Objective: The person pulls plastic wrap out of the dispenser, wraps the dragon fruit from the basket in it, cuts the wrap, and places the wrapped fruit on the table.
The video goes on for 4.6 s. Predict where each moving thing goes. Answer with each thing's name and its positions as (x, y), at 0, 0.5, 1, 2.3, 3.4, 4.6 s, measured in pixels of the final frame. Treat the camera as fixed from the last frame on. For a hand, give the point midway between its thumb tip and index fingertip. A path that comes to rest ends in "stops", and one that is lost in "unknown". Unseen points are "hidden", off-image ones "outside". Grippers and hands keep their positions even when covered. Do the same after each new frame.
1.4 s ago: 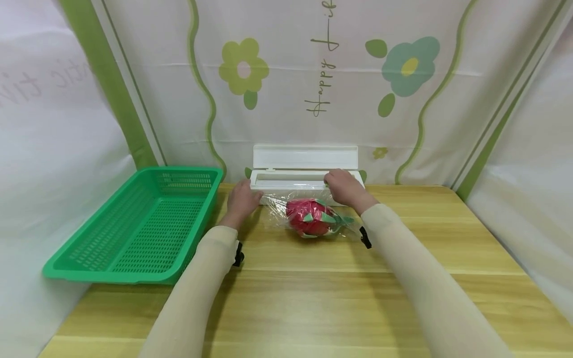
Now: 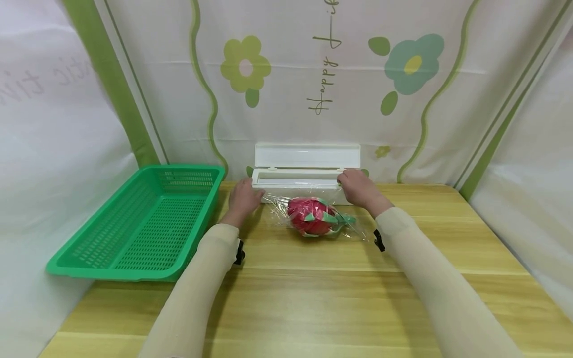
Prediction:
left hand: (256, 184) (256, 184) (256, 185) (257, 184) (264, 189) (269, 190)
right hand: (343, 183) (355, 183) (359, 184) (363, 184) (349, 189) (350, 190)

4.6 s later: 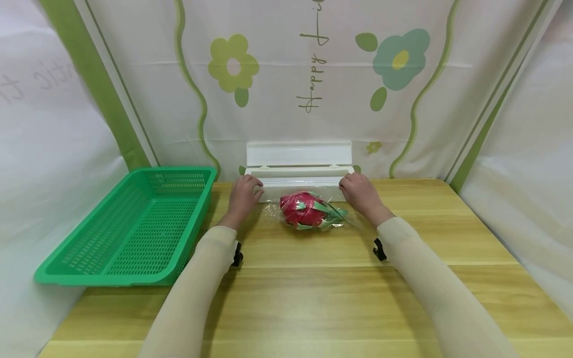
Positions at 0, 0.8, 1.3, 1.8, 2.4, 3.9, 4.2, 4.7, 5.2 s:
left hand: (261, 189) (261, 193) (258, 200) (258, 202) (257, 204) (261, 200) (261, 205) (263, 212) (274, 199)
right hand: (342, 187) (336, 193) (332, 202) (328, 205) stops

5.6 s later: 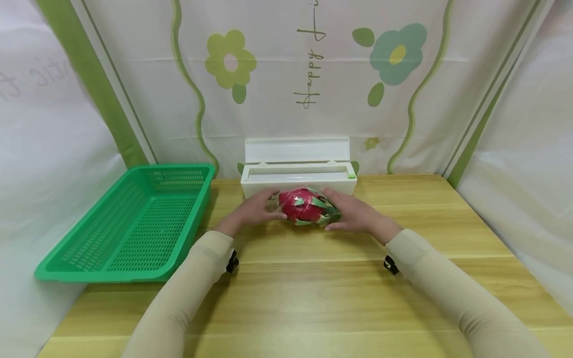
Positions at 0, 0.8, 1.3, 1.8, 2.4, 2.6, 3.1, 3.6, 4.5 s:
pink dragon fruit: (304, 206) (302, 206) (302, 208) (300, 211) (300, 213) (300, 216) stops
clear plastic wrap sheet: (303, 205) (302, 206) (301, 207) (298, 210) (299, 212) (298, 215) (299, 217) stops
left hand: (284, 203) (277, 212) (274, 210) (273, 209) (274, 211) (275, 206) (277, 215) (275, 220) (275, 221)
right hand: (324, 210) (321, 209) (320, 209) (320, 209) (322, 211) (323, 212) (324, 215) (327, 221) (335, 221)

